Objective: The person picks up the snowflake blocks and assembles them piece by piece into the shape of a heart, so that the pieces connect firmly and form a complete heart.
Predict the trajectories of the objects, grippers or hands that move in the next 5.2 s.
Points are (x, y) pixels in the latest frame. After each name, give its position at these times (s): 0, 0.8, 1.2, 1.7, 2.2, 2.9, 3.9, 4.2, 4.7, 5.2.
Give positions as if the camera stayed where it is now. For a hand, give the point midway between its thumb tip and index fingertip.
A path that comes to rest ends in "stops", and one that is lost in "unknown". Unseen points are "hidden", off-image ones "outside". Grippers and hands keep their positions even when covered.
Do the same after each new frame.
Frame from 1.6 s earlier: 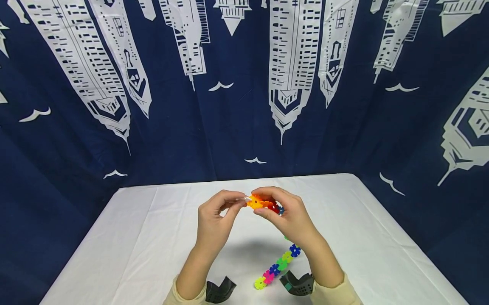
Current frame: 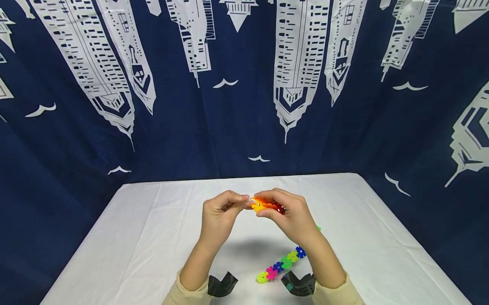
multicolored snowflake block chain: (297, 249) (292, 240) (293, 240) (295, 240) (294, 240) (293, 240) (294, 243) (291, 245) stops
white snowflake block: (251, 200) (255, 193) (261, 190) (265, 187) (265, 188) (264, 189) (266, 186) (264, 188) (262, 194) (261, 199)
orange snowflake block: hidden (254, 201) (254, 201) (254, 201) (254, 201) (252, 203) (247, 189) (247, 190) (247, 191) (250, 194)
left hand: (255, 204) (253, 195) (254, 195) (260, 197) (260, 201) (257, 204) (252, 189) (251, 189) (252, 189) (255, 192)
right hand: (261, 206) (268, 199) (273, 195) (278, 193) (277, 194) (276, 194) (275, 190) (273, 193) (269, 196) (266, 199)

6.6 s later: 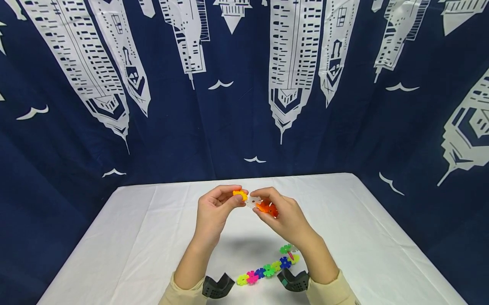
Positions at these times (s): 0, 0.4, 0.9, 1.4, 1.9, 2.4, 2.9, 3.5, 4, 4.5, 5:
multicolored snowflake block chain: (287, 249) (286, 250) (285, 251) (283, 250) (287, 250) (288, 255) (290, 257) (291, 257) (281, 242) (262, 228) (261, 233)
white snowflake block: (254, 201) (253, 201) (249, 204) (254, 198) (254, 201) (251, 205) (250, 210) (250, 209) (242, 198) (212, 199) (205, 217)
orange snowflake block: (241, 196) (242, 195) (241, 193) (248, 194) (243, 196) (241, 199) (240, 204) (242, 204) (235, 194) (203, 197) (197, 215)
left hand: (248, 192) (250, 191) (250, 190) (252, 192) (252, 196) (246, 198) (243, 206) (246, 205) (240, 194) (210, 198) (203, 218)
right hand: (259, 204) (259, 203) (256, 205) (262, 202) (260, 204) (256, 207) (255, 214) (254, 212) (260, 200) (275, 218) (276, 238)

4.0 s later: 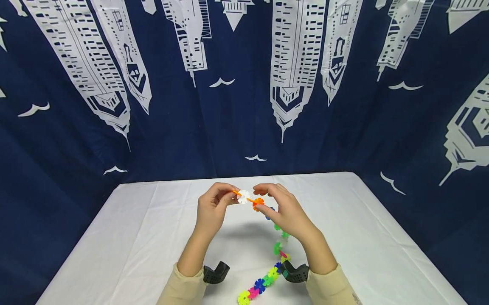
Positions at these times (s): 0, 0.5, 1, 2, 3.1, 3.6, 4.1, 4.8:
multicolored snowflake block chain: (281, 241) (263, 227) (262, 232) (258, 213) (257, 208) stops
white snowflake block: (243, 197) (212, 198) (206, 215) (212, 239) (242, 254) (256, 248) (259, 246) (256, 241)
orange snowflake block: (236, 192) (204, 195) (197, 213) (204, 246) (244, 261) (260, 258) (265, 255) (263, 251)
left hand: (241, 193) (211, 196) (204, 216) (215, 237) (251, 260) (265, 254) (269, 253) (266, 246)
right hand: (261, 199) (276, 217) (277, 236) (293, 216) (277, 231) (278, 234) (277, 235) (273, 238)

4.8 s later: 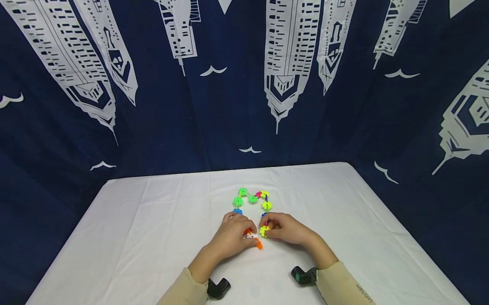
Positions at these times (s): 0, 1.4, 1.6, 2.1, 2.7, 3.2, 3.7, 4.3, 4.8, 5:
multicolored snowflake block chain: (252, 201) (252, 200) (251, 199) (243, 195) (237, 193) (237, 193) (237, 194) (237, 193) (237, 193) (232, 192)
orange snowflake block: (259, 245) (257, 244) (257, 243) (250, 243) (248, 238) (249, 238) (250, 239) (251, 238) (252, 240) (257, 243)
left hand: (262, 240) (261, 238) (261, 238) (255, 237) (253, 237) (255, 237) (256, 238) (255, 239) stops
right hand: (268, 232) (268, 233) (268, 231) (270, 223) (257, 244) (258, 244) (258, 245) (257, 241) (260, 246) (266, 248)

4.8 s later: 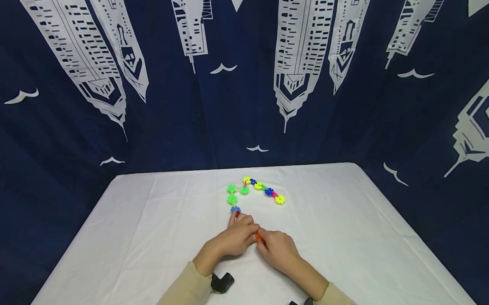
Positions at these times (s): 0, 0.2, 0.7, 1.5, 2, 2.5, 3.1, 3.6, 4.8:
multicolored snowflake block chain: (244, 191) (239, 190) (238, 194) (235, 194) (226, 194) (223, 197) (220, 199) (223, 199) (237, 198)
white snowflake block: (254, 236) (252, 235) (241, 239) (235, 246) (233, 246) (226, 252) (221, 259) (221, 259) (234, 245)
orange snowflake block: (259, 238) (264, 241) (277, 222) (285, 199) (279, 200) (278, 200) (278, 200) (277, 203) (264, 226)
left hand: (261, 238) (259, 237) (253, 242) (280, 196) (275, 199) (274, 202) (275, 203) (275, 203) (236, 237)
right hand: (267, 244) (273, 247) (281, 225) (289, 199) (283, 199) (281, 200) (279, 202) (278, 202) (267, 226)

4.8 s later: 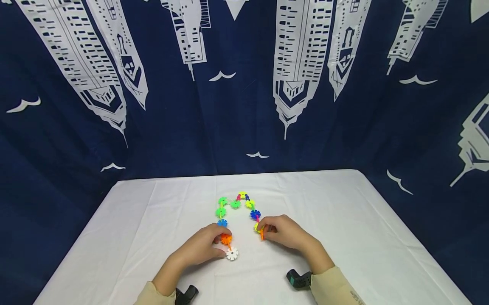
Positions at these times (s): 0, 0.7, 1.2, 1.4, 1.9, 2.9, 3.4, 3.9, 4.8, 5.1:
multicolored snowflake block chain: (235, 205) (247, 201) stops
white snowflake block: (232, 253) (246, 248) (248, 247) (248, 247) (247, 247) (242, 237) (240, 238) (242, 244) stops
orange snowflake block: (263, 234) (260, 233) (255, 239) (253, 239) (253, 238) (249, 230) (247, 232) (249, 237) stops
left hand: (234, 245) (251, 241) (254, 248) (253, 249) (253, 248) (247, 239) (246, 240) (248, 245) stops
right hand: (266, 234) (265, 233) (259, 237) (258, 238) (258, 237) (255, 229) (253, 232) (253, 238) stops

